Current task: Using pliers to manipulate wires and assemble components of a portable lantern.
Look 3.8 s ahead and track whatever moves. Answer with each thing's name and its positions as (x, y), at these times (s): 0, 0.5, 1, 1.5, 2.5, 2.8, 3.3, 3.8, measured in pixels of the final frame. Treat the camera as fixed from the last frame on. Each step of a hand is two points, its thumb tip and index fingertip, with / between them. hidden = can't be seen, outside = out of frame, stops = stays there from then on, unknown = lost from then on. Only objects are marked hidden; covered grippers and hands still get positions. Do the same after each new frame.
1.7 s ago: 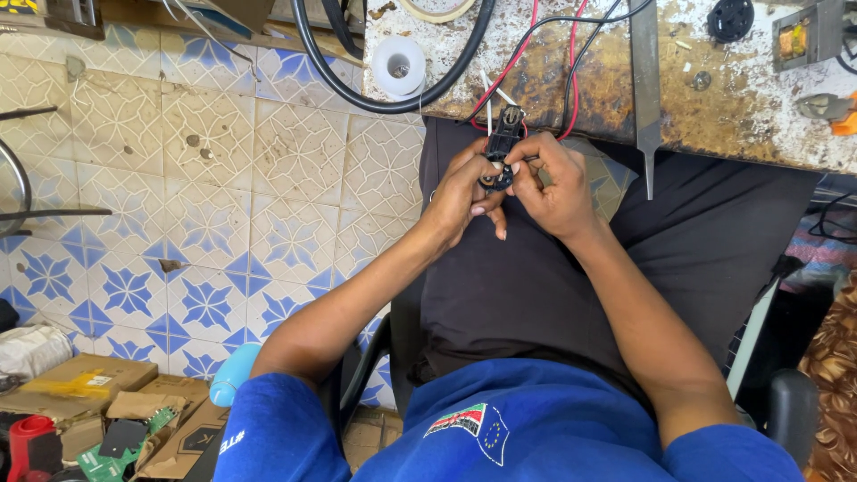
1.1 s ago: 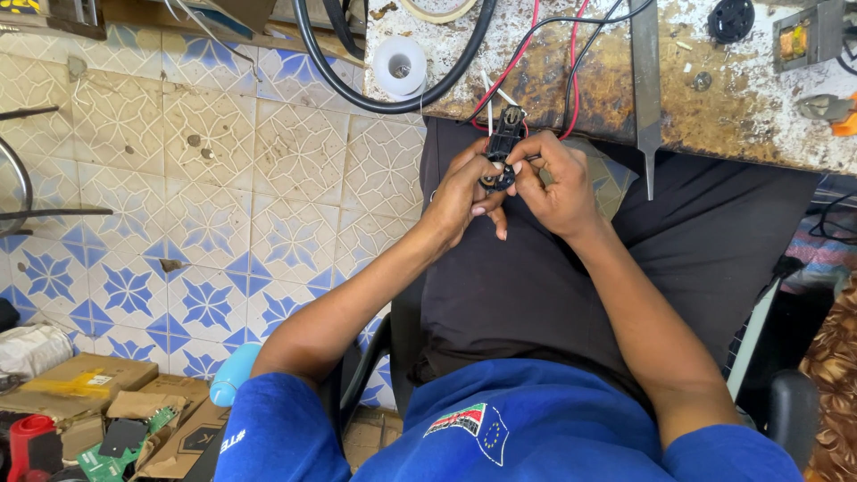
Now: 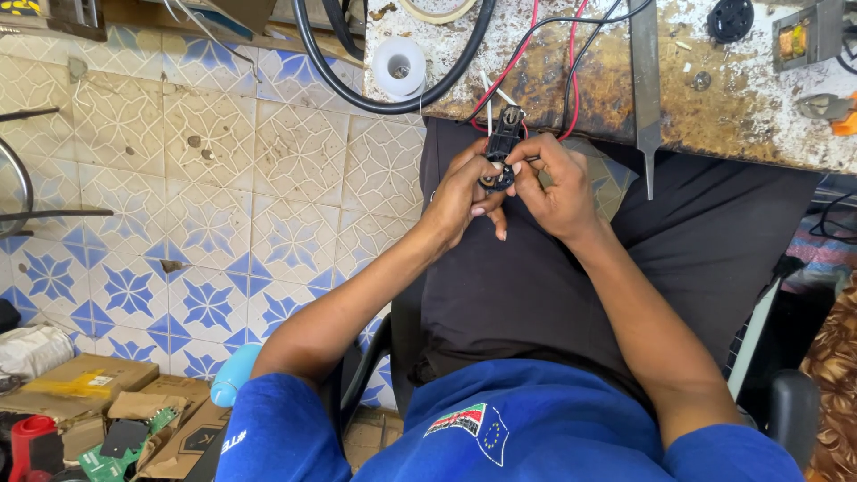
black plastic switch assembly with white wires: (503, 149) (502, 148) (503, 148) (502, 147) (501, 132) stops
left hand: (499, 168)/(515, 150) (500, 168)/(515, 148) (500, 168)/(517, 148) (497, 168)/(514, 151) (496, 150)/(516, 144) (498, 152)/(519, 143) stops
right hand: (517, 160)/(507, 162) (518, 158)/(506, 160) (518, 159)/(507, 160) (517, 159)/(504, 157) (532, 145)/(529, 129) (518, 142)/(521, 147) (517, 148)/(517, 150) (516, 155)/(514, 156)

